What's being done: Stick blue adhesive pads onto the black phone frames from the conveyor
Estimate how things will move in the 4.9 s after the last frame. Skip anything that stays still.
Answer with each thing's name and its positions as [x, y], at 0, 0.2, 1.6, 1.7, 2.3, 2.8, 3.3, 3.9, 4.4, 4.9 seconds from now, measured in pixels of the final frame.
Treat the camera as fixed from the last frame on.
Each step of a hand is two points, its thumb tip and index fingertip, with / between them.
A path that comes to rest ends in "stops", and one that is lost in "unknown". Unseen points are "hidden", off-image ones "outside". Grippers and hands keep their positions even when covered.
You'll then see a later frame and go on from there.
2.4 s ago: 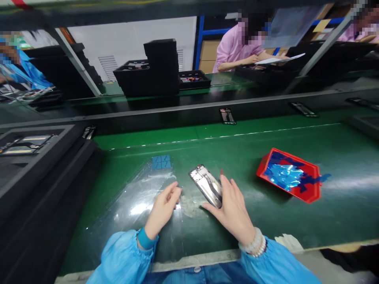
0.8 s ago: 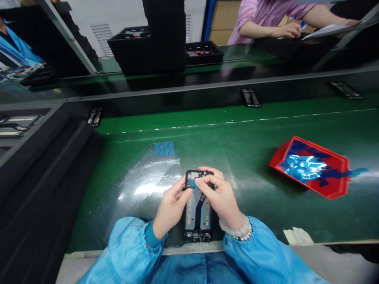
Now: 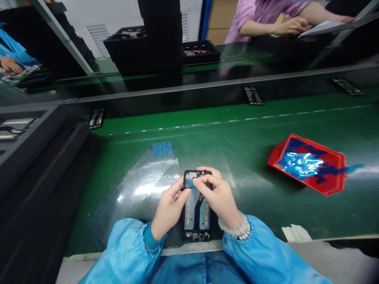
left hand: [191, 190]/[191, 174] [191, 189]/[191, 174] [191, 188]/[190, 182] [192, 189]/[191, 183] [188, 186]/[194, 179] [192, 200]/[191, 172] [192, 195]/[187, 170] [193, 194]/[188, 170] [188, 185]/[187, 172] [189, 185]/[187, 176]
right hand: [195, 180]/[196, 187] [195, 180]/[196, 188] [196, 186]/[195, 188] [197, 187]/[195, 184] [199, 186]/[195, 177] [199, 185]/[199, 178] [200, 182]/[197, 172] [193, 183]/[191, 185] [337, 155]/[342, 165] [198, 196]/[188, 182]

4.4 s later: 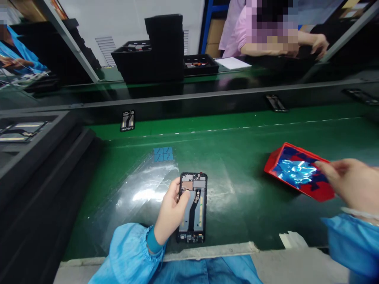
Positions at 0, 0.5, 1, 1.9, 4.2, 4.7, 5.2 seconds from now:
black phone frame: [192, 207] [192, 209] [192, 209] [194, 215] hidden hidden [239, 107]
clear plastic sheet with blue pads: [143, 195] [143, 195] [143, 195] [143, 195] hidden hidden [158, 211]
right hand: [327, 163]/[332, 173] [198, 200]/[189, 186] [196, 204]/[189, 187] [203, 193]/[190, 189] unknown

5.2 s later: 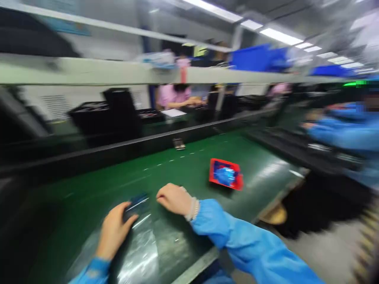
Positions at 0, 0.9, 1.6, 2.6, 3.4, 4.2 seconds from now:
blue adhesive pad: hidden hidden [124, 211] [139, 211] [144, 214] [148, 219]
clear plastic sheet with blue pads: [126, 248] [119, 259] [116, 266] [101, 256] stops
left hand: [136, 208]/[135, 199] [137, 212]/[126, 193] [128, 209]/[129, 209] [135, 207]/[139, 205] [141, 210]/[144, 210] [146, 213]/[148, 219]
right hand: [157, 201]/[157, 201] [142, 204]/[134, 191] [131, 205]/[126, 205] [142, 202]/[141, 208] [144, 213]/[150, 220] [149, 219]/[152, 227]

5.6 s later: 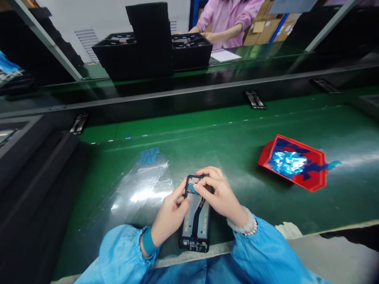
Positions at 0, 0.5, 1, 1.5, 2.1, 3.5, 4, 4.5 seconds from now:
black phone frame: [197, 213] [197, 214] [199, 215] [200, 215] [200, 213] [197, 213] [190, 218] [193, 219]
blue adhesive pad: [192, 189] [192, 189] [192, 189] [192, 189] [190, 189] [192, 189] [186, 195] [189, 195]
left hand: [191, 197]/[188, 177] [191, 198]/[188, 177] [192, 199]/[189, 176] [193, 199]/[189, 176] [193, 198]/[185, 175] [188, 201]/[184, 178] [181, 192]/[186, 183] [188, 204]/[182, 175]
right hand: [196, 184]/[198, 192] [196, 185]/[198, 193] [196, 185]/[198, 192] [196, 185]/[199, 192] [195, 187]/[197, 192] [197, 185]/[196, 171] [192, 193]/[192, 187] [194, 193]/[194, 187]

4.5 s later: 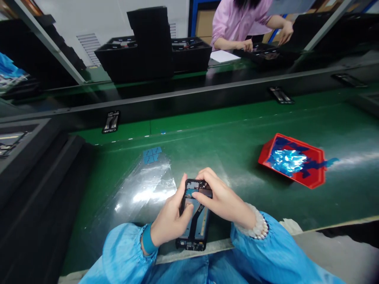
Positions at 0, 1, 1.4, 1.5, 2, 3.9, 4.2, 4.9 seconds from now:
black phone frame: [195, 215] [183, 218] [183, 212] [181, 211] [185, 212] [146, 179] [163, 141] [183, 99]
blue adhesive pad: [191, 192] [189, 188] [188, 186] [209, 180] hidden hidden hidden hidden
clear plastic sheet with blue pads: [138, 195] [138, 195] [138, 195] [138, 195] [138, 195] [138, 195] [138, 195] [153, 190]
left hand: [190, 201]/[184, 174] [189, 200]/[182, 174] [188, 196]/[181, 173] [186, 195]/[179, 172] [187, 195]/[180, 173] [169, 182]/[157, 160] [137, 168]/[137, 157] [157, 154]/[155, 147]
right hand: [196, 191]/[195, 186] [187, 192]/[184, 192] [196, 186]/[192, 187] [224, 178]/[220, 179] [283, 163]/[277, 156] [182, 165]/[178, 159] unknown

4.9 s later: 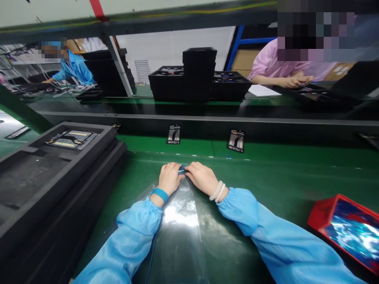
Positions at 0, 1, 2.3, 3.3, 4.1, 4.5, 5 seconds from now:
black phone frame: [174, 134] [174, 134] [185, 134] [226, 246] [229, 244] [233, 245] [236, 245]
blue adhesive pad: [182, 170] [191, 183] [195, 129] [212, 215] [211, 216] stops
clear plastic sheet with blue pads: [173, 215] [162, 212] stops
left hand: [183, 175]/[182, 167] [190, 178]/[194, 180] [166, 175]/[163, 164] [211, 227]/[208, 200] [212, 227]/[211, 204] [209, 225]/[209, 206] [211, 224]/[209, 206]
right hand: [187, 173]/[185, 171] [199, 191]/[193, 188] [180, 141]/[197, 129] [219, 212]/[221, 222] [218, 212]/[219, 223] [218, 215]/[217, 222] [218, 216]/[217, 223]

